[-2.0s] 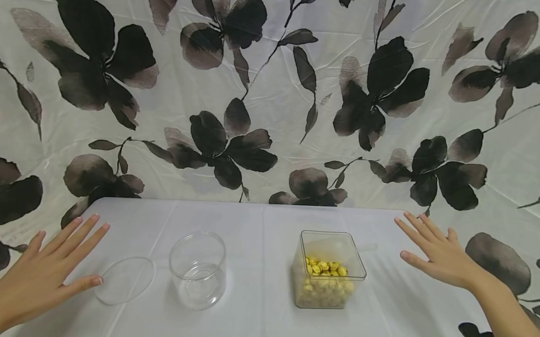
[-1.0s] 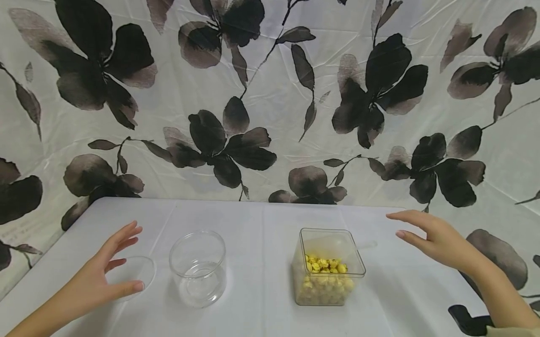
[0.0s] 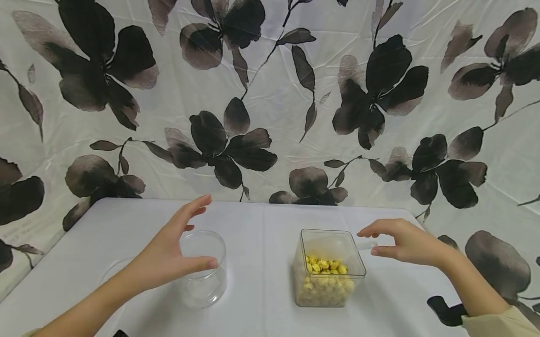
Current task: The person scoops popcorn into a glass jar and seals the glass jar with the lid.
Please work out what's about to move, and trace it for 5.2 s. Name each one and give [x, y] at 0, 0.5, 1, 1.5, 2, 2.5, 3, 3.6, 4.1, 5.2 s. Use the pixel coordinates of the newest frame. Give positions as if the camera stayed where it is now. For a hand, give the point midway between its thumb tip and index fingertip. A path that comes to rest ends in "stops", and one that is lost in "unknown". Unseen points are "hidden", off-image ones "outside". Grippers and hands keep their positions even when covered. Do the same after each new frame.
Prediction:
translucent plastic scoop: [337, 252] [337, 252] [336, 248] [330, 243] [333, 245] [334, 247] [333, 251] [336, 249] stops
left hand: [209, 226] [272, 248] [301, 251] [304, 249] stops
right hand: [355, 243] [349, 245] [347, 241] [341, 237] [346, 243] [348, 249] [329, 244] [336, 239] [336, 242] [341, 238]

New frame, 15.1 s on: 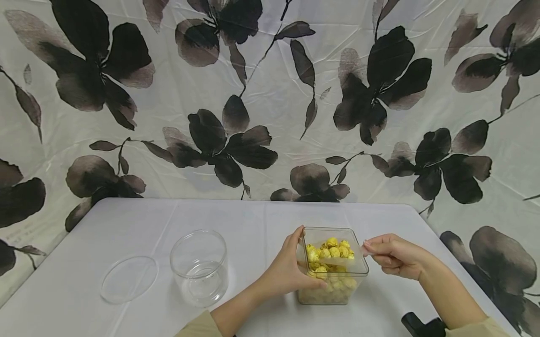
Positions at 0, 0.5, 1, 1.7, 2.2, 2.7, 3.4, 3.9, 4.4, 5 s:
translucent plastic scoop: [334, 255] [335, 253] [337, 247] [337, 240] [337, 237] [332, 232] [315, 226] [290, 220] [265, 221] [239, 229]
scoopful of yellow popcorn: [330, 251] [330, 247] [332, 244] [332, 236] [333, 232] [328, 228] [310, 221] [285, 216] [260, 218] [233, 226]
left hand: [306, 249] [307, 249] [306, 248] [305, 249] [303, 247] [290, 246] [249, 228] [189, 228] [177, 244] [182, 250]
right hand: [353, 249] [354, 247] [357, 244] [357, 238] [358, 234] [354, 228] [337, 222] [314, 215] [290, 213] [263, 219]

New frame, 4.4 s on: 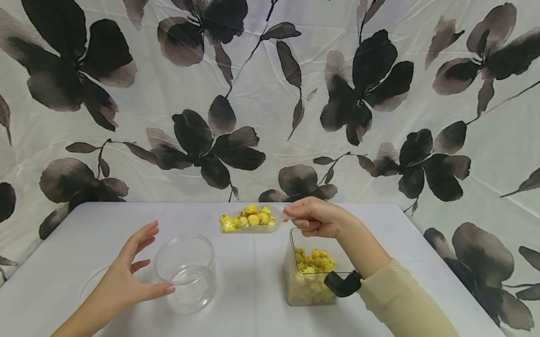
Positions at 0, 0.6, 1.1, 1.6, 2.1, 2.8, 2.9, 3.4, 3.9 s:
translucent plastic scoop: [252, 223] [226, 232] [210, 244] [205, 244] [200, 246] [201, 243] [204, 241] [215, 230] [228, 218]
scoopful of yellow popcorn: [248, 220] [222, 230] [207, 243] [208, 241] [192, 268] [193, 288] stops
left hand: [161, 250] [167, 255] [172, 259] [173, 258] [172, 260] [172, 260] [172, 260] [171, 259] [167, 258]
right hand: [278, 214] [250, 221] [233, 230] [223, 228] [212, 230] [218, 229] [221, 228] [236, 220] [252, 210]

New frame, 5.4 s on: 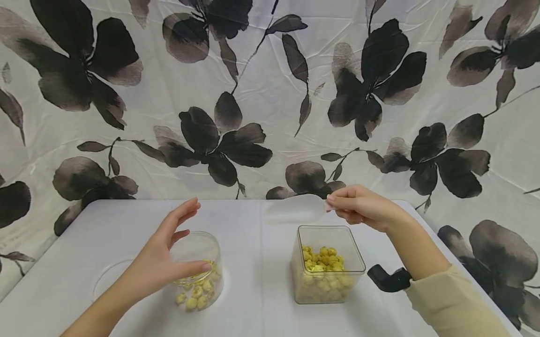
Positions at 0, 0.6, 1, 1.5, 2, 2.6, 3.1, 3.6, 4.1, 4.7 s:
translucent plastic scoop: [298, 209] [321, 213] [334, 222] [344, 224] [343, 235] [340, 240] [337, 248] [335, 249] [339, 250] [337, 254]
left hand: [199, 230] [243, 238] [276, 252] [291, 251] [301, 247] stops
right hand: [319, 206] [343, 210] [352, 214] [357, 212] [347, 219] [333, 226] [329, 238] [329, 237] [331, 237] [333, 243]

